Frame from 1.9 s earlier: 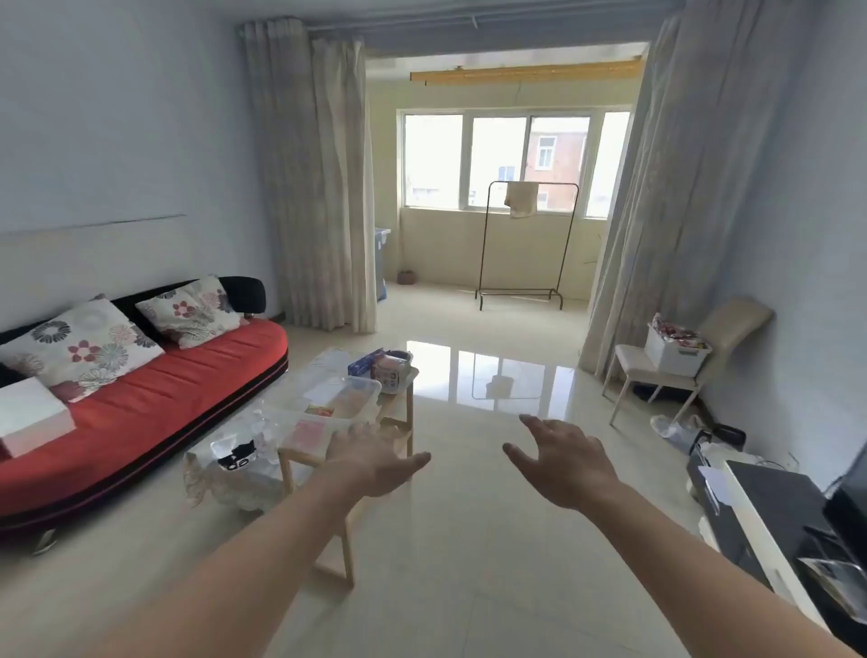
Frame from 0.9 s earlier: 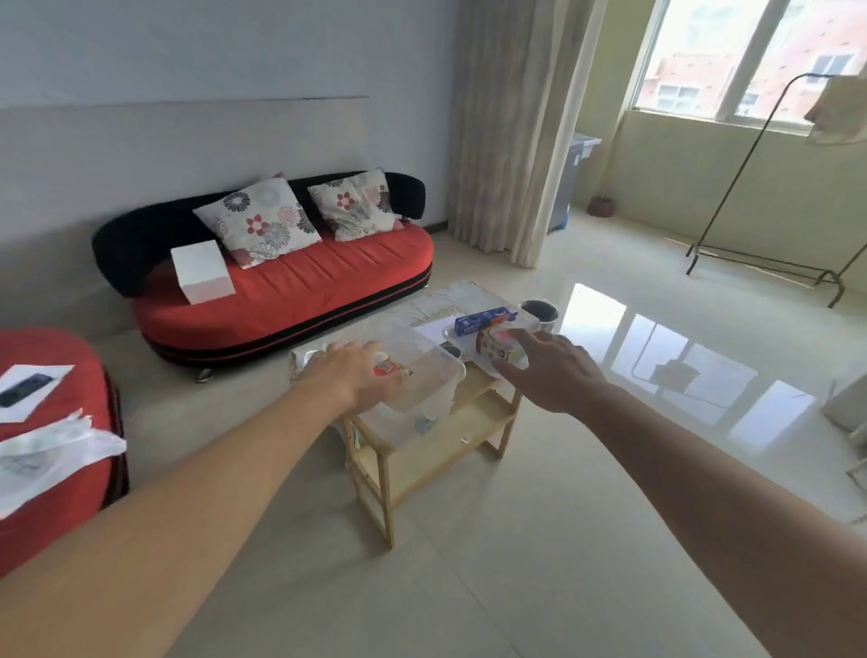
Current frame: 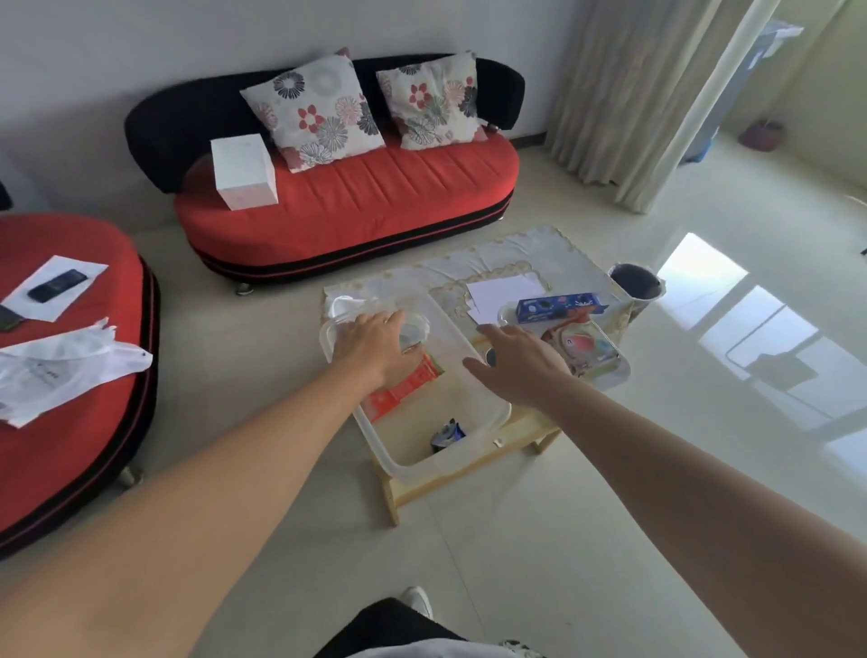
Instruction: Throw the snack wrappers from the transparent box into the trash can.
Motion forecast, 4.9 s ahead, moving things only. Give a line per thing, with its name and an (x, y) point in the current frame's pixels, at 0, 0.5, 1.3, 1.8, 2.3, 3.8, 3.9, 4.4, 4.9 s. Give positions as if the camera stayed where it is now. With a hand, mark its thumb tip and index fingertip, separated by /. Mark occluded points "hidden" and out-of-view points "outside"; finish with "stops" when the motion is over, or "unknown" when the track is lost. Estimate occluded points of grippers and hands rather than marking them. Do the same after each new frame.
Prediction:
red snack wrapper: (404, 385) (404, 385) (406, 370) (406, 377) (407, 367) (457, 234) (485, 222) (721, 238) outside
crumpled dark blue wrapper: (448, 436) (448, 436) (448, 436) (441, 449) (439, 454) (497, 281) (532, 264) (827, 272) outside
left hand: (425, 345)/(402, 314) (418, 346)/(397, 317) (424, 384)/(403, 354) (415, 398)/(406, 358) (418, 388)/(402, 349) (466, 267)/(442, 212) (496, 255)/(470, 199) (730, 274)/(699, 209) outside/(849, 227)
right hand: (464, 358)/(480, 326) (440, 385)/(447, 361) (440, 452)/(430, 417) (451, 458)/(436, 440) (449, 454)/(438, 449) (505, 289)/(502, 268) (538, 276)/(538, 254) (831, 294)/(840, 268) outside

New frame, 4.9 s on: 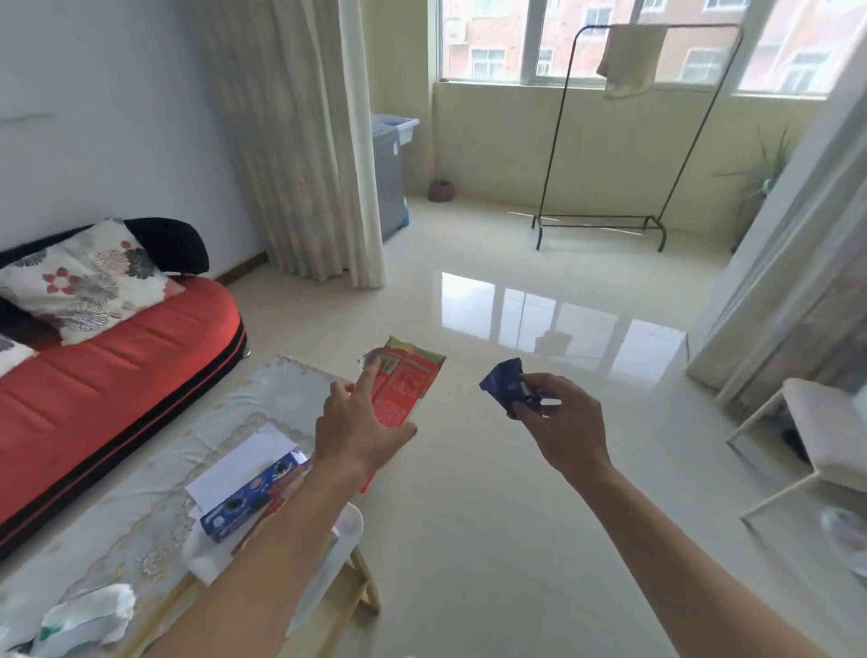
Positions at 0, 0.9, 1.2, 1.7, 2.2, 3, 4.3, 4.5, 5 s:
red snack wrapper: (396, 387) (413, 311) (399, 305) (389, 285) (375, 291) (371, 333) (393, 387) stops
crumpled dark blue wrapper: (509, 387) (483, 291) (465, 285) (447, 264) (417, 260) (395, 298) (385, 380) stops
left hand: (416, 418)/(377, 356) (425, 301)/(395, 269) (422, 289)/(387, 264) (422, 262)/(387, 244) (400, 260)/(370, 254) (381, 291)/(360, 297) (381, 331)/(360, 336) (375, 316)/(353, 318) (361, 248)/(336, 246)
right hand: (523, 410)/(514, 391) (485, 286)/(480, 274) (471, 277)/(466, 267) (460, 247)/(455, 240) (427, 239)/(424, 235) (394, 270)/(390, 268) (384, 327)/(381, 322) (379, 309)/(375, 304) (369, 238)/(364, 230)

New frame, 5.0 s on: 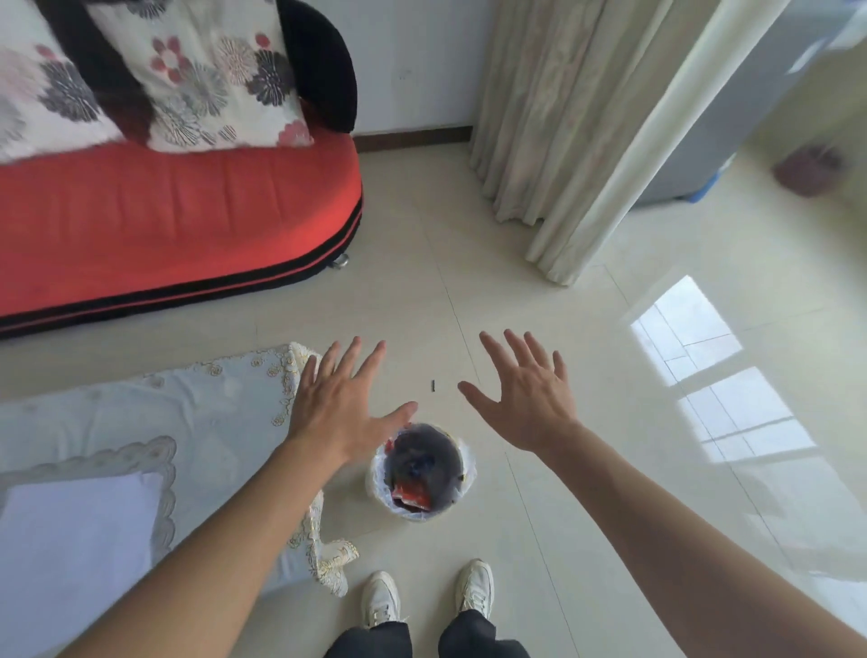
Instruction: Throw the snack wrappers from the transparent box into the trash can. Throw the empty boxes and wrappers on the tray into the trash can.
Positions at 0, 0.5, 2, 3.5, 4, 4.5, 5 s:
left hand: (414, 397)/(382, 332) (351, 490)/(297, 341) unknown
right hand: (463, 379)/(486, 328) (501, 470)/(530, 351) unknown

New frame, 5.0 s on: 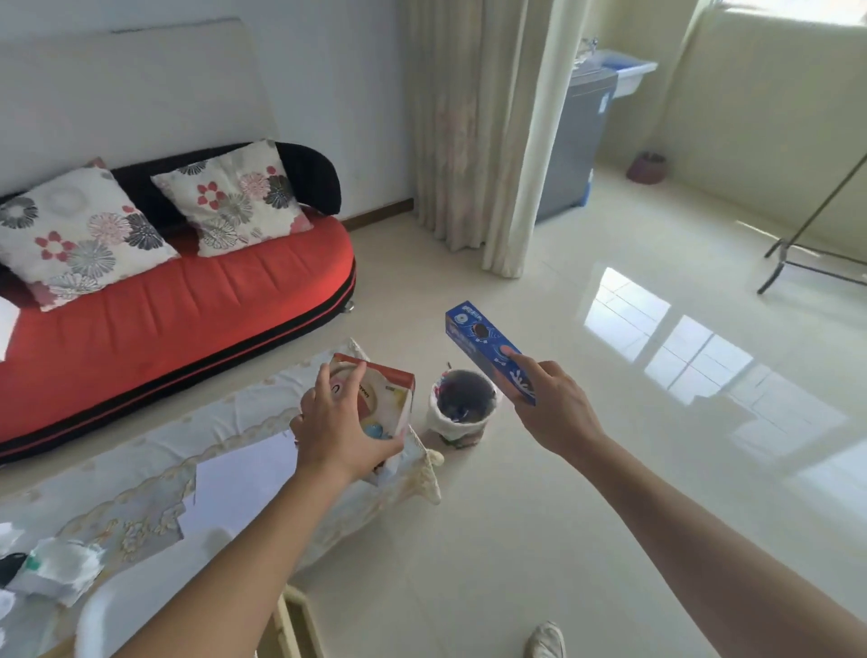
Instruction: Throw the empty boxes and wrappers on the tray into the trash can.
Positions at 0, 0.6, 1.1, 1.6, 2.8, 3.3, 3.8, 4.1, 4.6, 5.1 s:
long blue cookie box: (489, 351) (571, 326) (528, 320) (489, 328) (473, 386) stops
red and white printed carton: (374, 402) (479, 352) (468, 341) (452, 349) (463, 404) stops
left hand: (411, 434)/(365, 358) (534, 363)/(484, 306) (513, 327)/(470, 292) (485, 319)/(449, 298) (467, 365)/(441, 367) (463, 351)/(437, 343) (480, 293)/(453, 275) (484, 240)/(453, 221) (502, 219)/(451, 198) (462, 319)/(378, 310)
right hand: (515, 390)/(509, 347) (606, 337)/(603, 312) (556, 312)/(550, 296) (506, 313)/(501, 298) (483, 364)/(479, 353) (478, 344)/(475, 330) (491, 284)/(489, 262) (504, 231)/(505, 204) (521, 197)/(510, 163) (476, 271)/(445, 232)

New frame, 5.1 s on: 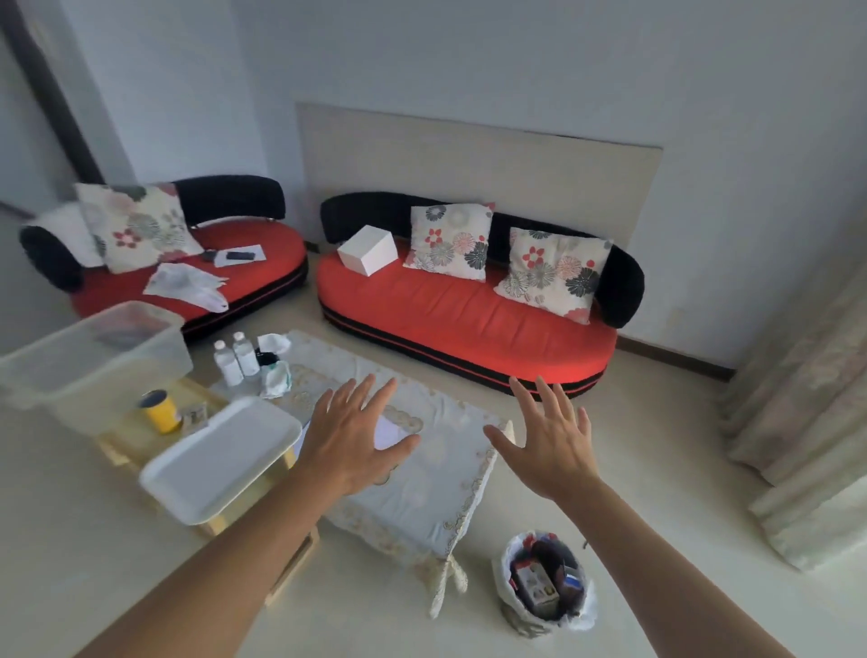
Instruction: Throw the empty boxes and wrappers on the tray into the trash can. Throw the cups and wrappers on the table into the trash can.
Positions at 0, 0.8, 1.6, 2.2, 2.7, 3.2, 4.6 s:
yellow cup with dark top: (160, 410) (160, 410) (160, 410) (160, 410) (160, 410) (159, 408) (160, 334)
white snack wrapper: (195, 417) (195, 417) (195, 417) (195, 417) (195, 417) (192, 414) (201, 340)
left hand: (415, 433)/(393, 375) outside (57, 376)/(52, 341) (119, 370)/(129, 345) (152, 390)/(164, 365) (160, 416)/(166, 386) (155, 342)/(171, 313)
right hand: (487, 420)/(515, 374) (131, 451)/(182, 399) (133, 355)/(162, 330) (156, 372)/(187, 355) (171, 400)/(198, 382) (184, 432)/(202, 411) (185, 360)/(203, 343)

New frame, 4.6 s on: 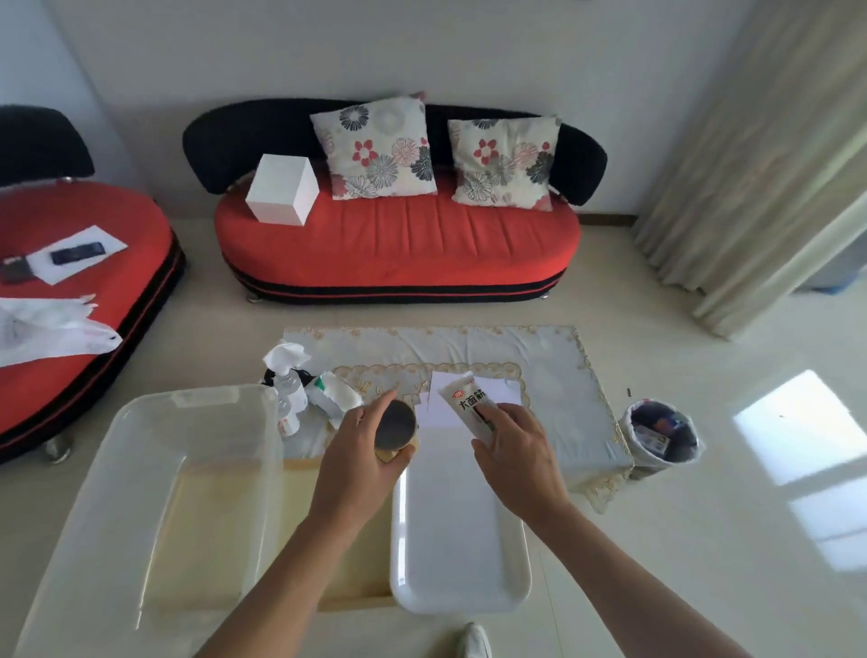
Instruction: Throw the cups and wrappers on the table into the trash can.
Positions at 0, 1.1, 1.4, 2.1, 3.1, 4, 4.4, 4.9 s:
yellow cup with dark top: (394, 429) (851, 547) outside outside (793, 347) (685, 405) (670, 409) (670, 409)
white snack wrapper: (470, 406) outside outside outside (801, 362) (699, 419) (679, 422) (679, 422)
left hand: (413, 445)/(392, 391) outside outside outside (813, 353)/(789, 325) (697, 410)/(680, 389) (693, 422)/(662, 393) (717, 394)/(680, 374)
right hand: (482, 443)/(482, 407) outside outside outside (839, 367)/(828, 357) (720, 417)/(714, 408) (699, 420)/(702, 409) (722, 398)/(725, 382)

